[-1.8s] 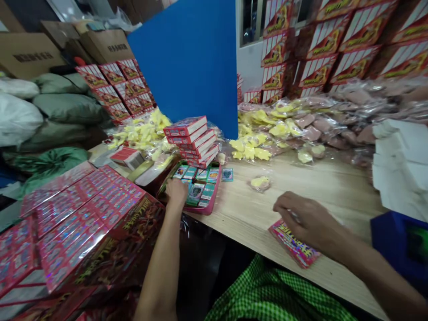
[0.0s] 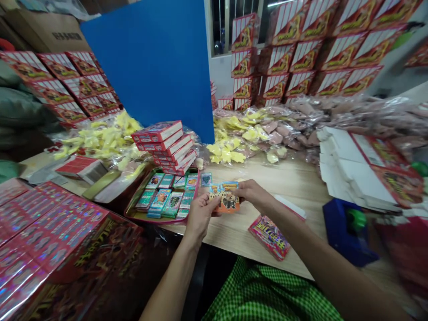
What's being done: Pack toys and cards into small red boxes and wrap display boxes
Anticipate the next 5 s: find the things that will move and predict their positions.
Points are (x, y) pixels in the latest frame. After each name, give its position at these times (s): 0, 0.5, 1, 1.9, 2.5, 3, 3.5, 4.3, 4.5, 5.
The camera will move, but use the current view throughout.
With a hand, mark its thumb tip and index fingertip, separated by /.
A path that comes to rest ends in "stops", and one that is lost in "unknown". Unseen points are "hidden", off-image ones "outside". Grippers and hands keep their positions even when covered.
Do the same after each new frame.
small red printed box: (273, 234) (273, 234) (273, 234) (273, 234) (301, 217) (288, 206) (305, 216) (300, 219) (301, 216) (295, 216)
blue-bordered picture card: (219, 192) (230, 213) stops
orange picture card: (227, 202) (267, 198) (269, 197) (275, 195) (335, 196) hidden hidden hidden hidden hidden
left hand: (221, 193)/(220, 199) (214, 214)/(225, 209) unknown
right hand: (226, 189)/(235, 196) (270, 196)/(273, 201) unknown

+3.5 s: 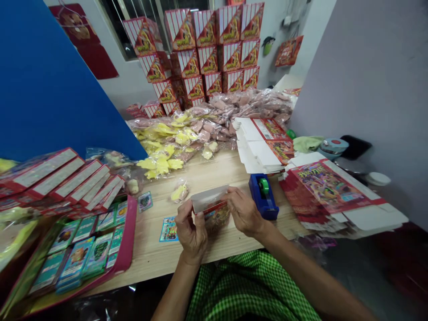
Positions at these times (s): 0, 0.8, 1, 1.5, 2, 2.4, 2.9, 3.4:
small red printed box: (214, 211) (209, 216) (208, 213) (206, 215) (218, 203) (228, 204) stops
left hand: (199, 214)/(190, 203) (189, 219)/(195, 211) (197, 223)/(195, 213) (201, 227)/(204, 216) (210, 211)/(215, 207) (219, 209)/(224, 204) stops
right hand: (231, 203)/(219, 203) (226, 211)/(218, 209) (224, 216)/(218, 212) (228, 217)/(222, 219) (281, 198)/(277, 196) (269, 205)/(271, 207) (278, 217)/(283, 227) (233, 207)/(221, 192)

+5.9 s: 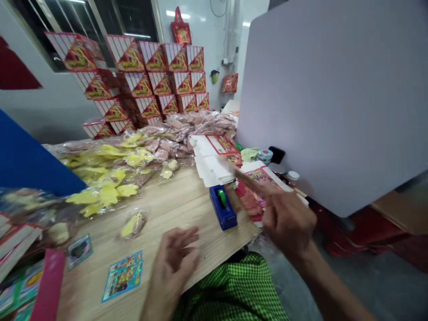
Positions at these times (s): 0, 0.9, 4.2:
small red printed box: (264, 181) (171, 256) (168, 241)
left hand: (189, 239)/(182, 226) (168, 253)/(170, 226) (153, 251)/(156, 243)
right hand: (270, 200)/(255, 188) (258, 200)/(251, 190) (233, 213)/(228, 211)

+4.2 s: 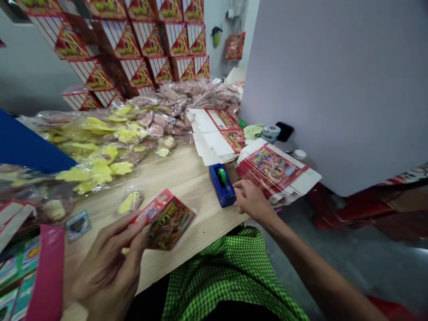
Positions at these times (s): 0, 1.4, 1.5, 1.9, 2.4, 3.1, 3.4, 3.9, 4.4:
small red printed box: (165, 221) (173, 219) (171, 220) (182, 205) (9, 220) (151, 241) stops
blue-bordered picture card: (117, 253) (117, 253) (117, 253) (117, 253) (118, 253) (181, 192) (187, 191) (187, 187) (162, 191)
small dark picture card: (78, 226) (78, 226) (78, 226) (78, 226) hidden hidden hidden hidden (125, 203)
left hand: (148, 231)/(150, 224) (165, 233)/(170, 222) (169, 228)/(169, 221) (165, 215)/(167, 216) outside (108, 218)/(98, 214) (107, 216)/(96, 213) (86, 219)/(80, 209) (117, 206)/(126, 205)
right hand: (233, 193)/(228, 192) (174, 226)/(180, 188) (175, 225)/(182, 188) (180, 224)/(190, 190) (140, 258)/(129, 247) (198, 199)/(189, 197) (203, 194)/(195, 191) (200, 189)/(195, 188) (180, 185)/(172, 187)

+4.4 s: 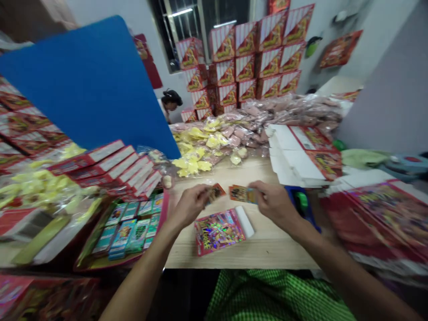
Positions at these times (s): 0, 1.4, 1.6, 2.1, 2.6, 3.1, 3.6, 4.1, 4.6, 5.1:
small red printed box: (221, 231) (239, 229) (240, 232) (240, 232) (240, 232) (239, 227) (245, 210) (234, 209) (242, 224) (231, 215)
yellow toy in clear bag: (207, 194) (207, 194) (207, 194) (238, 207) (245, 205) (273, 182) (252, 198) hidden hidden hidden
left hand: (207, 193)/(210, 194) (233, 201)/(214, 190) (212, 195)/(202, 191) (241, 215)/(221, 188) (250, 223)/(244, 198) (252, 221)/(225, 189) (250, 217)/(227, 189) (244, 212)/(214, 191) (220, 199)/(215, 202) (210, 209)/(208, 207)
right hand: (258, 194)/(248, 193) (270, 203)/(261, 197) (271, 203)/(261, 200) (250, 190)/(257, 197) (269, 187)/(268, 191) (291, 186)/(289, 174) (268, 189)/(250, 176) (261, 209)/(249, 201) (262, 212)/(258, 201) (252, 203)/(243, 206)

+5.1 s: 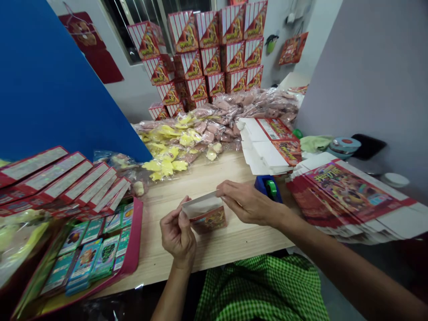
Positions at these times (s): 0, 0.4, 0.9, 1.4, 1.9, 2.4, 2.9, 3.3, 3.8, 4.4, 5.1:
small red printed box: (206, 214) (207, 215) (207, 216) (207, 216) (206, 217) (214, 215) (236, 208) (236, 207) (235, 208) (236, 206) (239, 198)
left hand: (181, 213)/(180, 211) (184, 221)/(190, 217) (184, 222)/(193, 217) (197, 224)/(191, 206) (195, 223)/(201, 220) (204, 221)/(209, 215) (232, 215)/(237, 209) (232, 215)/(236, 212) (233, 214)/(233, 205) (234, 215)/(240, 206) (244, 206)/(236, 206)
right hand: (225, 199)/(216, 204) (222, 206)/(209, 210) (223, 213)/(216, 212) (221, 219)/(216, 214) (224, 215)/(224, 222) (247, 202)/(239, 200) (277, 205)/(277, 208) (282, 218)/(286, 227) (258, 219)/(251, 223) (238, 212)/(235, 186) (238, 214)/(238, 187)

